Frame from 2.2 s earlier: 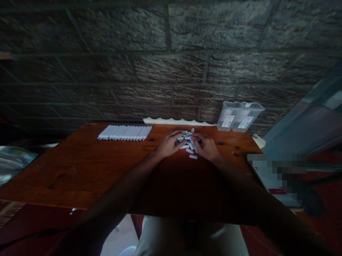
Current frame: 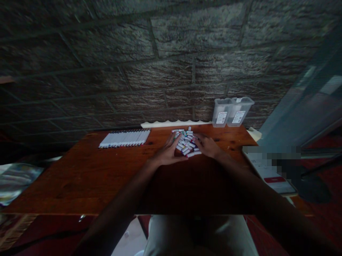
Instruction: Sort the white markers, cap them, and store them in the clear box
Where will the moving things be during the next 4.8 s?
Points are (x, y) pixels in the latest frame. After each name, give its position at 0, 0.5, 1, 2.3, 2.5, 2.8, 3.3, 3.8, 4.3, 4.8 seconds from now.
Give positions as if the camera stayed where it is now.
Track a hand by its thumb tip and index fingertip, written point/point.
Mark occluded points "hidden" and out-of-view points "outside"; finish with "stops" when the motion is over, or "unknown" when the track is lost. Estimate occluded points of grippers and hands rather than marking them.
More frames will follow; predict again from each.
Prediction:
pile of white marker caps: (186, 142) (187, 143) (186, 141) (187, 139) (181, 137) stops
left hand: (185, 161)/(182, 135) (181, 153)/(181, 136) (179, 150)/(179, 138) (184, 154)/(188, 148) (184, 154)/(188, 147) (184, 153)/(187, 148) (183, 152)/(185, 149) (184, 148)/(185, 145) (184, 147)/(184, 139) (188, 150)/(187, 144)

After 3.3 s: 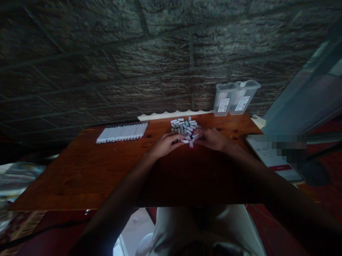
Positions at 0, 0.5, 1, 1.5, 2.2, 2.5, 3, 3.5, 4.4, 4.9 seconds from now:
left hand: (183, 144)/(185, 140) (183, 139)/(185, 136) (184, 139)/(183, 131) (188, 142)/(187, 135) (187, 141)/(188, 136) (173, 131)/(173, 128) (142, 131)/(143, 132) (142, 131)/(141, 132) (142, 131)/(142, 132) (145, 129)/(143, 130)
right hand: (196, 142)/(194, 138) (190, 140)/(187, 135) (190, 141)/(186, 140) (189, 141)/(186, 141) (188, 142)/(188, 140) (190, 140)/(190, 140) (190, 139)/(191, 140) (191, 138)/(191, 139) (198, 133)/(196, 133) (195, 136)/(193, 135)

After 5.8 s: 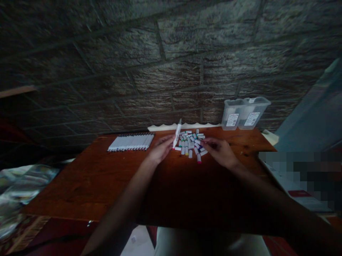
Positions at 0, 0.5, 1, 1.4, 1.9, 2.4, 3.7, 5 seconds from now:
white marker: (177, 134) (192, 146) (204, 143) (213, 144) (212, 144) (209, 145) (214, 141) (207, 142)
white cap with pink end: (199, 159) (199, 159) (199, 159) (199, 159) (200, 160) (198, 159) (196, 148) (190, 146)
left hand: (176, 137)/(178, 137) (192, 149)/(193, 146) (187, 142)/(188, 143) (197, 160)/(206, 159) (197, 162)/(206, 160) (197, 161)/(204, 159) (197, 152)/(197, 146) (193, 149)/(193, 144)
right hand: (202, 143)/(200, 143) (201, 142)/(198, 140) (212, 133)/(209, 138) (218, 130)/(215, 135) (215, 128)/(214, 137) (208, 136)/(206, 139) (216, 128)/(214, 135) (206, 135)/(203, 142)

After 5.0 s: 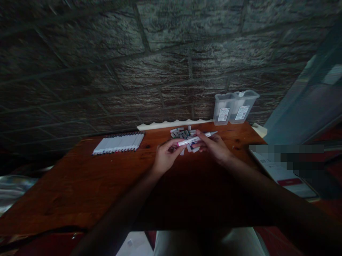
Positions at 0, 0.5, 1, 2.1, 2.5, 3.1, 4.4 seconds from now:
white marker: (199, 139) (204, 132) (207, 130) (197, 135) (196, 136) (199, 141) (196, 143)
white cap with pink end: (181, 144) (181, 141) (180, 140) (181, 140) (179, 143) (183, 147) (189, 151)
left hand: (185, 147)/(184, 141) (182, 142)/(183, 141) (182, 144)/(182, 139) (184, 145)/(182, 138) (183, 146)/(182, 139) (187, 151)/(186, 145) (193, 156)/(190, 153)
right hand: (197, 131)/(194, 139) (205, 124)/(203, 136) (209, 121)/(205, 129) (198, 132)/(194, 140) (197, 133)/(194, 142) (194, 136)/(201, 148) (195, 138)/(201, 149)

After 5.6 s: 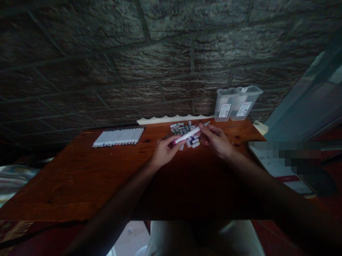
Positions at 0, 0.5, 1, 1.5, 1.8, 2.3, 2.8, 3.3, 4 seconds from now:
white marker: (193, 132) (192, 134) (200, 135) (198, 141) (196, 141) (203, 139) (199, 141) (204, 135) (205, 137)
white cap with pink end: (178, 140) (179, 142) (190, 147) (195, 154) (197, 154) (199, 154) (200, 153) hidden hidden
left hand: (184, 143)/(184, 138) (184, 144)/(184, 140) (193, 153)/(193, 145) (187, 153)/(188, 149) (187, 153)/(182, 156) (175, 137)/(172, 144) (176, 138)/(173, 143) (174, 136)/(173, 141) (170, 133)/(166, 124)
right hand: (201, 125)/(199, 135) (196, 129)/(197, 138) (196, 130)/(196, 139) (192, 140)/(195, 144) (189, 146)/(192, 147) (195, 136)/(203, 145) (191, 147)/(198, 150) (194, 136)/(195, 138) (193, 130)/(204, 143)

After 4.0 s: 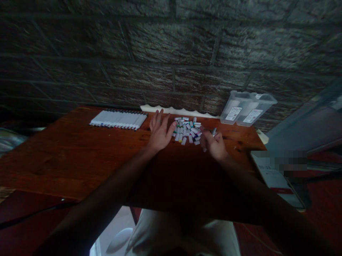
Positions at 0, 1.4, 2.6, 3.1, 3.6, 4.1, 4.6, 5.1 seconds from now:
white marker: (213, 135) (199, 133) (168, 115) (167, 117) (183, 130) (187, 135) (198, 148) (187, 134)
white cap with pink end: hidden (186, 138) (171, 121) (171, 132) hidden hidden hidden hidden
white cap with pink end: hidden hidden (192, 134) (195, 136) (210, 124) (200, 134) (210, 149) (199, 134)
left hand: (176, 124)/(173, 114) (182, 132)/(182, 128) (166, 116)/(168, 113) (171, 116)/(175, 112) (188, 136)/(190, 133) (187, 140)/(192, 134) (196, 153)/(203, 146) (186, 139)/(188, 134)
right hand: (202, 126)/(210, 141) (202, 130)/(200, 137) (193, 138)/(191, 132) (194, 140)/(193, 134) (210, 125)/(211, 121) (205, 128)/(202, 132) (222, 123)/(208, 140) (203, 128)/(203, 138)

